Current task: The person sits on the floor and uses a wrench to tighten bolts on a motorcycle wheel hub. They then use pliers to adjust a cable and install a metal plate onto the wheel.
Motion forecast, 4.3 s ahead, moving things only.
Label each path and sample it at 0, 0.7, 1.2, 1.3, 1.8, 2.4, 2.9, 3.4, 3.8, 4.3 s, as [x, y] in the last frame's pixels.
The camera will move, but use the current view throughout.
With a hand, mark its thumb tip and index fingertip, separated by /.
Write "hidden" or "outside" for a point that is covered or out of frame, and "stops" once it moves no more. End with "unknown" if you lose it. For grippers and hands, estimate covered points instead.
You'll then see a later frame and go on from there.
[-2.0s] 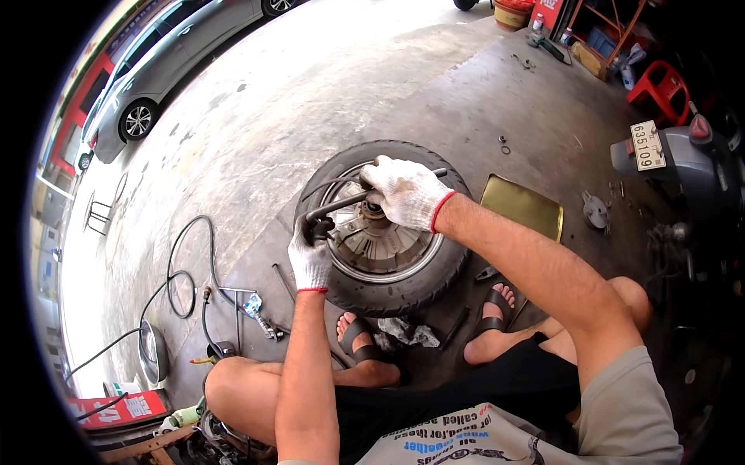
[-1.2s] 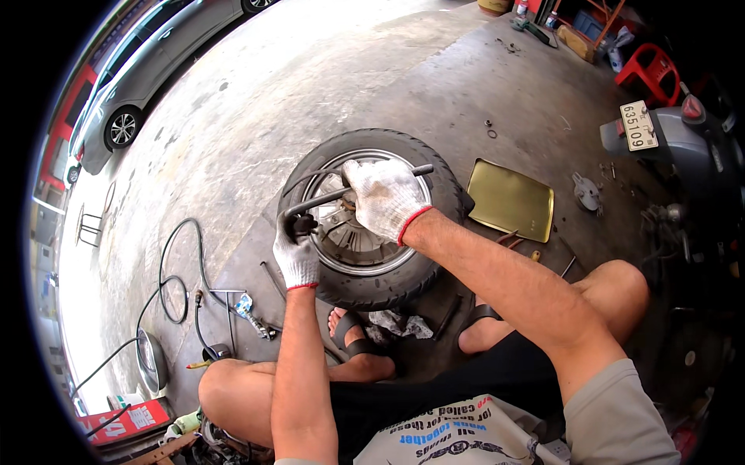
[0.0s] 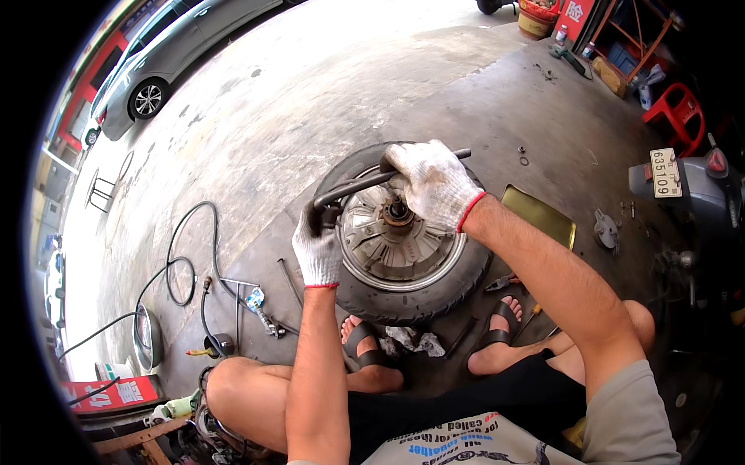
black L-shaped wrench: [382, 178] [381, 158] [377, 148] [375, 148] [374, 153] [378, 156] [378, 157] [377, 158] [377, 159] [368, 141]
left hand: [330, 210]/[325, 199] [340, 187]/[335, 180] [343, 191]/[336, 184] [344, 194]/[337, 188] [340, 192]/[336, 185] [340, 192]/[337, 183] [340, 192]/[336, 184] [339, 193]/[336, 184] [340, 193]/[337, 183] [333, 182]/[327, 173]
right hand: [403, 182]/[394, 166] [396, 157]/[394, 147] [390, 147]/[384, 137] [387, 144]/[380, 135] [379, 152]/[382, 146] [381, 153]/[383, 148] [379, 155]/[383, 150] [380, 157]/[385, 153] [381, 157]/[386, 153] [372, 139]/[373, 132]

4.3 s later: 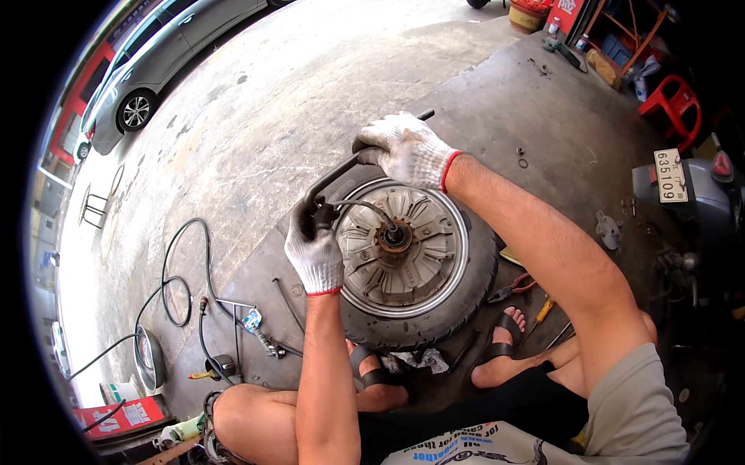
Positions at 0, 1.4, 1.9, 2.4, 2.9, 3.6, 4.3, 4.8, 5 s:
black L-shaped wrench: [357, 158] [387, 146] [394, 152] [396, 154] [395, 152] [371, 170] [352, 168] [363, 180] [364, 180]
left hand: [322, 205]/[315, 195] [362, 183]/[356, 176] [358, 183]/[353, 172] [358, 185]/[356, 174] [355, 184]/[355, 171] [333, 205]/[329, 195] [331, 213]/[327, 208] stops
right hand: [362, 157]/[363, 148] [397, 143]/[397, 135] [397, 151]/[399, 146] [399, 152]/[402, 147] [399, 152]/[401, 148] [377, 170]/[377, 164] [359, 169]/[359, 160] [369, 179]/[371, 171] [367, 179]/[370, 170]

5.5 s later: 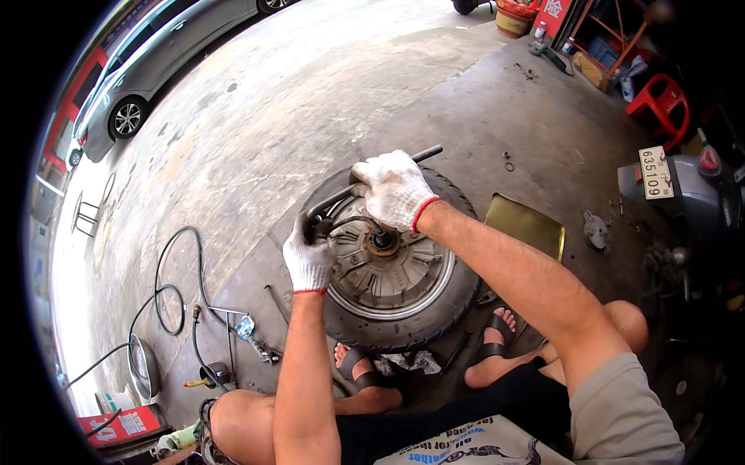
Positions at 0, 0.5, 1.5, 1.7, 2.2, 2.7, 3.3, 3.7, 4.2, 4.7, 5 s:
black L-shaped wrench: [355, 187] [341, 162] [720, 228] [693, 321] [567, 431] [530, 457] [522, 448] [582, 384] stops
shiny gold tin lid: [526, 229] [526, 229] [526, 229] [526, 229] [526, 229] [526, 229] [526, 229] [526, 229] [527, 239] [576, 359] [588, 419]
black hub motor cable with copper tip: [356, 219] [353, 214] hidden hidden hidden hidden hidden [359, 230] [339, 229] hidden hidden
left hand: [324, 221]/[318, 212] [313, 207]/[309, 199] [676, 241]/[686, 220] [589, 233]/[608, 225] [390, 211]/[398, 205] [356, 200]/[364, 189] [354, 218]/[364, 206] [353, 210]/[367, 200] [320, 205]/[324, 196] [311, 193]/[317, 175] [302, 176]/[304, 167]
right hand: [357, 188]/[362, 183] [342, 172]/[345, 159] [709, 240]/[699, 230] [679, 322]/[675, 322] [566, 424]/[564, 422] [526, 452]/[524, 453] [531, 439]/[532, 443] [550, 305]/[555, 305] [553, 276]/[555, 277] [551, 409]/[554, 400] [547, 448]/[549, 445]

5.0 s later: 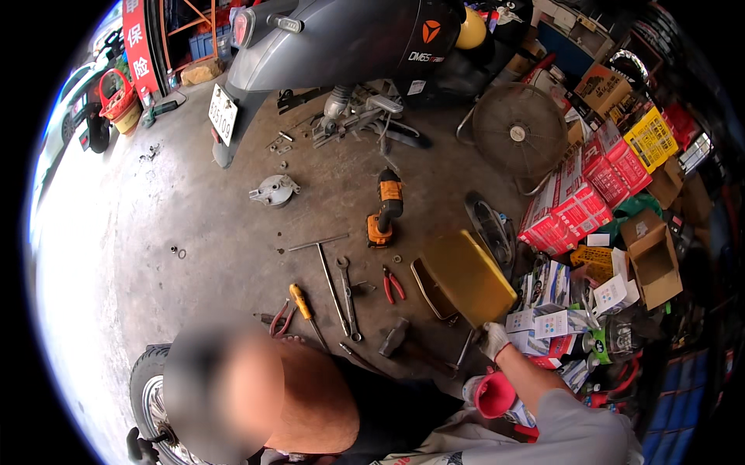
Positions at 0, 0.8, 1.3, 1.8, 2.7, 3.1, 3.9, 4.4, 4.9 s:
shiny gold tin lid: [468, 277] [489, 249] hidden hidden hidden hidden hidden hidden hidden
black hub motor cable with copper tip: hidden [153, 442] [151, 435] [150, 450] [196, 448] [190, 452] [154, 428] [198, 439] [202, 440]
left hand: [137, 436]/[133, 428] [153, 461]/[147, 452] [149, 445]/[145, 440] [137, 456]/[133, 451] stops
right hand: [482, 323]/[479, 320] [482, 284]/[473, 290] [300, 220]/[295, 216] [161, 436]/[153, 416] [164, 418]/[156, 413] [164, 425]/[158, 413] [165, 427]/[157, 413] [164, 416]/[155, 414] [172, 424]/[154, 417]

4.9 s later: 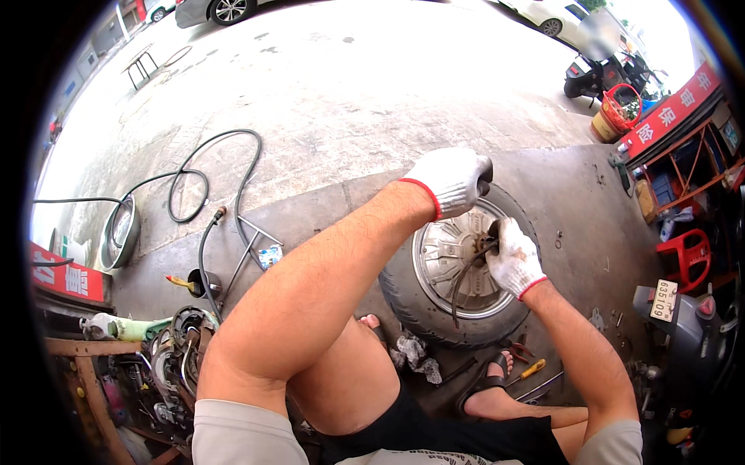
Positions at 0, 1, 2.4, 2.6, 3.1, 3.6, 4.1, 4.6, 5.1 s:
black hub motor cable with copper tip: [460, 277] [452, 278] [490, 224] [501, 209] [506, 222] [545, 216] [555, 213] [544, 197] [496, 186]
left hand: [481, 186]/[477, 179] [474, 245]/[466, 235] [485, 235]/[489, 232] [478, 226]/[483, 225] [500, 232]/[504, 229] [525, 221]/[515, 221] [554, 218]/[543, 218] [552, 191]/[540, 194] [513, 152]/[498, 170]
right hand: [488, 250]/[496, 226] [612, 326]/[609, 320] [605, 318]/[600, 311] [604, 318]/[599, 311] [607, 319]/[603, 313] [607, 316]/[602, 312] [604, 312]/[598, 309] [622, 312]/[616, 310] [584, 404]/[581, 402]

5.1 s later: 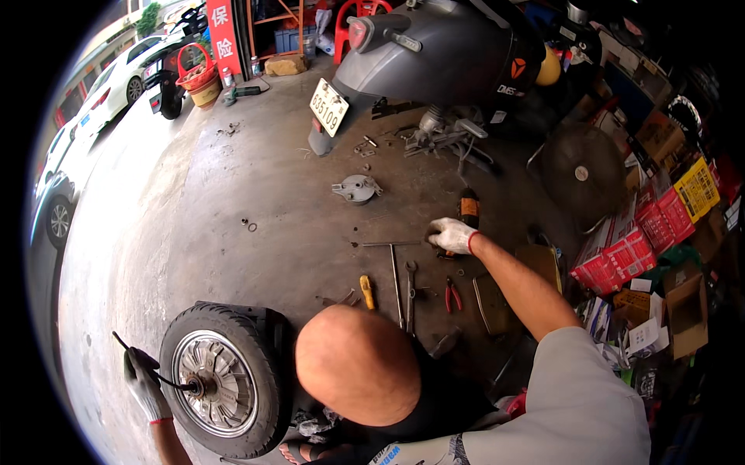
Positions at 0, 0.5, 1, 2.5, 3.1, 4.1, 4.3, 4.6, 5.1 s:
black hub motor cable with copper tip: [151, 371] [156, 385] [153, 386] [153, 386] [153, 386] [149, 387] [143, 383] [146, 385] [142, 391]
small metal nut: [461, 272] [461, 272] [461, 272] [461, 272] hidden [175, 263] [122, 380] [127, 394] [114, 344]
left hand: [127, 349]/[142, 361] [161, 385]/[146, 369] [169, 416]/[157, 399] [163, 409]/[158, 395] [182, 425]/[176, 415] [129, 381]/[137, 372] [131, 380]/[142, 369] [138, 376]/[152, 380] [114, 388]/[122, 381]
right hand: [428, 241]/[428, 238] [434, 308]/[431, 309] [411, 325]/[409, 325] [439, 348]/[438, 350] [460, 274]/[460, 268] [200, 266]/[170, 252] [140, 358]/[106, 359] [148, 377]/[122, 375] [135, 345]/[115, 333]

